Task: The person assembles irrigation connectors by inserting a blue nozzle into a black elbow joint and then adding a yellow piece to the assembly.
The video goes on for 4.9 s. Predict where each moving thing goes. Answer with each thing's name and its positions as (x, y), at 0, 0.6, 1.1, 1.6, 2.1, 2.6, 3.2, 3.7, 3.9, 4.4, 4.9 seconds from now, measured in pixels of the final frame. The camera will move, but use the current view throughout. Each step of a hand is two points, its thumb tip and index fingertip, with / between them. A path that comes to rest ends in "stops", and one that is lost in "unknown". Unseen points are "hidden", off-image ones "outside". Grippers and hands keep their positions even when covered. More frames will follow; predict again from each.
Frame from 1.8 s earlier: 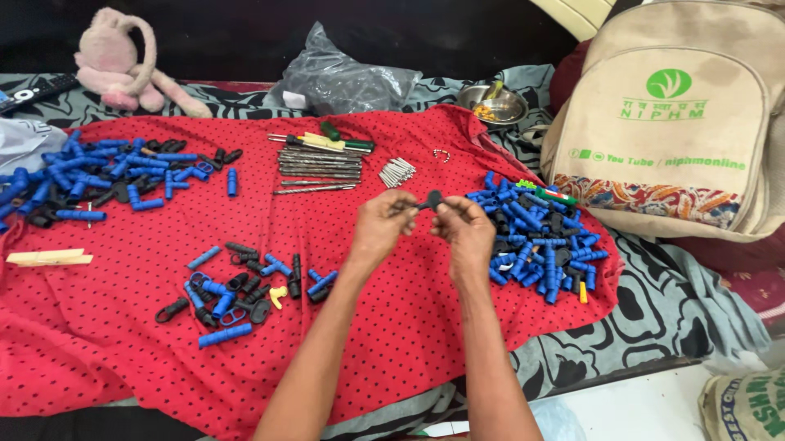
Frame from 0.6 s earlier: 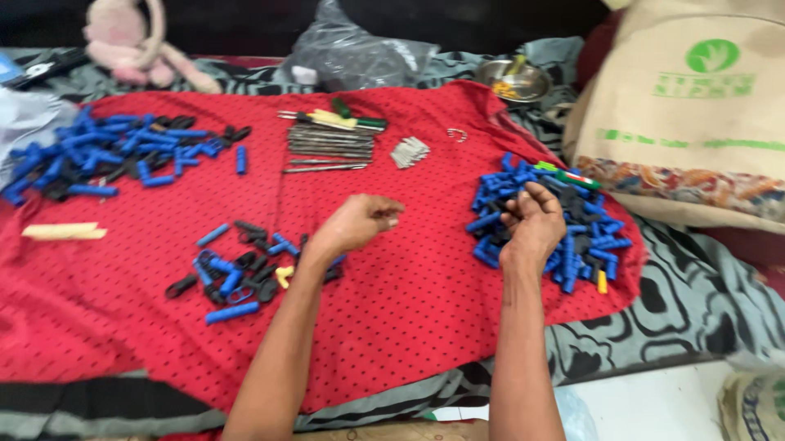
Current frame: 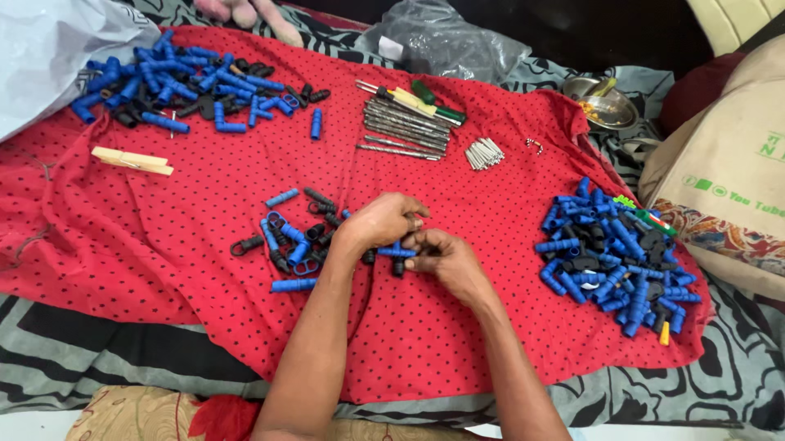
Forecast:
blue T connector: (395, 251) (439, 217) (448, 219) (441, 226) (454, 205) (454, 205) (462, 206) (550, 213) (562, 226) hidden hidden
left hand: (417, 221)/(423, 212) (429, 222)/(443, 208) (443, 221)/(446, 220) (447, 220)/(454, 219) (443, 207)/(448, 198) (445, 209)/(450, 203) (443, 210)/(449, 200) (530, 219)/(535, 211) (545, 227)/(551, 221) (534, 230)/(536, 226) (449, 213)/(458, 213)
right hand: (408, 262)/(405, 249) (446, 226)/(442, 216) (452, 224)/(454, 200) (463, 214)/(458, 212) (469, 215)/(468, 208) (462, 213)/(463, 213) (482, 216)/(483, 206) (572, 221)/(575, 213) (584, 231)/(586, 222) (593, 225)/(594, 217) (453, 235)/(450, 229)

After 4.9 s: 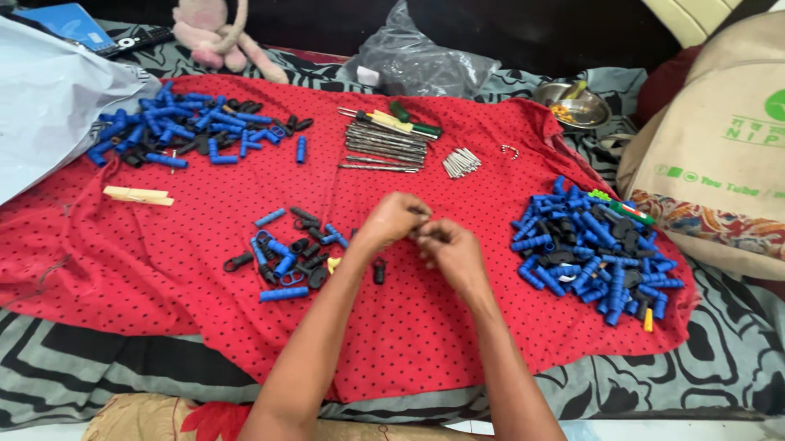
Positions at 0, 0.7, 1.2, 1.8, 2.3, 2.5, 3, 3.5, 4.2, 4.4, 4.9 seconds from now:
short black plug connector: (379, 269) (420, 228) (426, 227) (424, 221) (426, 216) (425, 217) (441, 217) (552, 237) hidden hidden hidden
left hand: (422, 219)/(430, 218) (414, 215)/(418, 220) (422, 225)/(425, 219) (419, 212)/(424, 214) (419, 215)/(423, 209) (417, 211)/(422, 209) (441, 224)/(447, 211) (540, 246)/(544, 231) (505, 252)/(505, 243) (481, 252)/(485, 249) (376, 252)/(375, 257)
right hand: (423, 239)/(419, 234) (433, 230)/(429, 220) (435, 222)/(432, 215) (429, 221)/(431, 218) (430, 220)/(432, 209) (432, 219)/(430, 211) (460, 217)/(456, 211) (564, 237)/(562, 228) (554, 233)/(555, 224) (498, 233)/(496, 227) (380, 247)/(377, 240)

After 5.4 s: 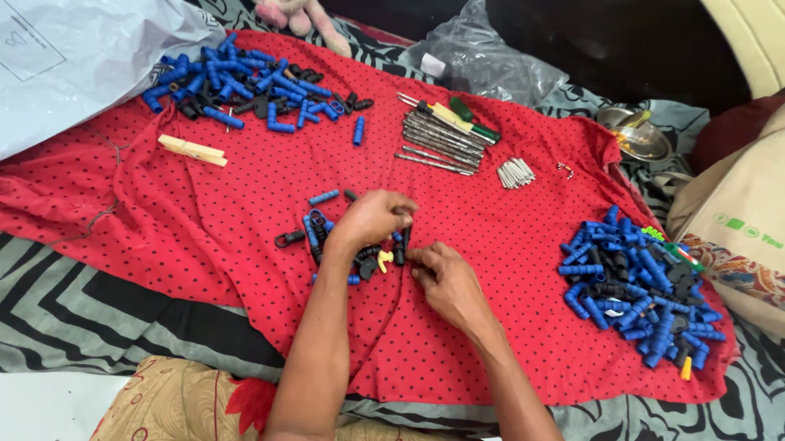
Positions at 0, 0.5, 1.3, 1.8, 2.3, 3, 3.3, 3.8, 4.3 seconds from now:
black straight connector: (406, 234) hidden hidden (440, 236) (459, 227) (635, 252) (672, 284) hidden hidden
left hand: (406, 219)/(413, 210) (418, 235)/(411, 228) (421, 234)/(424, 227) (443, 224)/(440, 227) (463, 234)/(467, 226) (629, 255)/(636, 246) (672, 278)/(680, 274) (579, 245)/(584, 237) (413, 198)/(409, 191)
right hand: (416, 273)/(409, 257) (446, 284)/(439, 277) (541, 295)/(535, 271) (441, 250)/(446, 239) (478, 230)/(475, 226) (659, 260)/(668, 249) (695, 291)/(703, 282) (693, 287)/(701, 282) (464, 248)/(461, 237)

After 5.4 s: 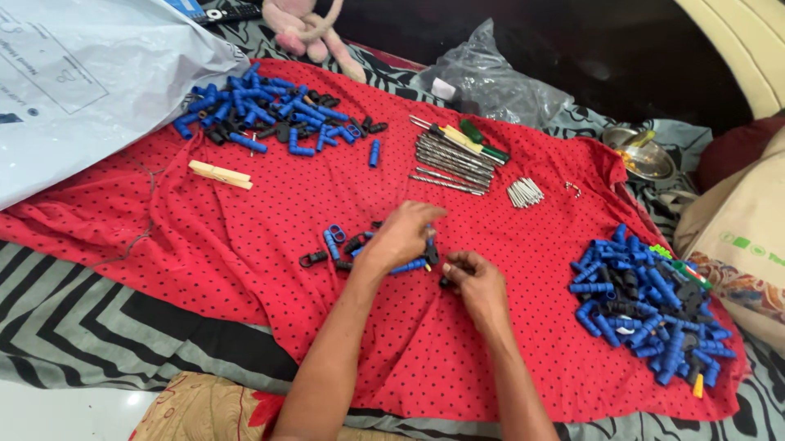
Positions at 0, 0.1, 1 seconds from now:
black barbed connector: (446, 279) (450, 279) (472, 245)
left hand: (432, 228)/(442, 208) (433, 241)/(443, 230) (465, 252)/(471, 244)
right hand: (447, 267)/(451, 259) (456, 266)/(452, 260) (488, 253)/(485, 244)

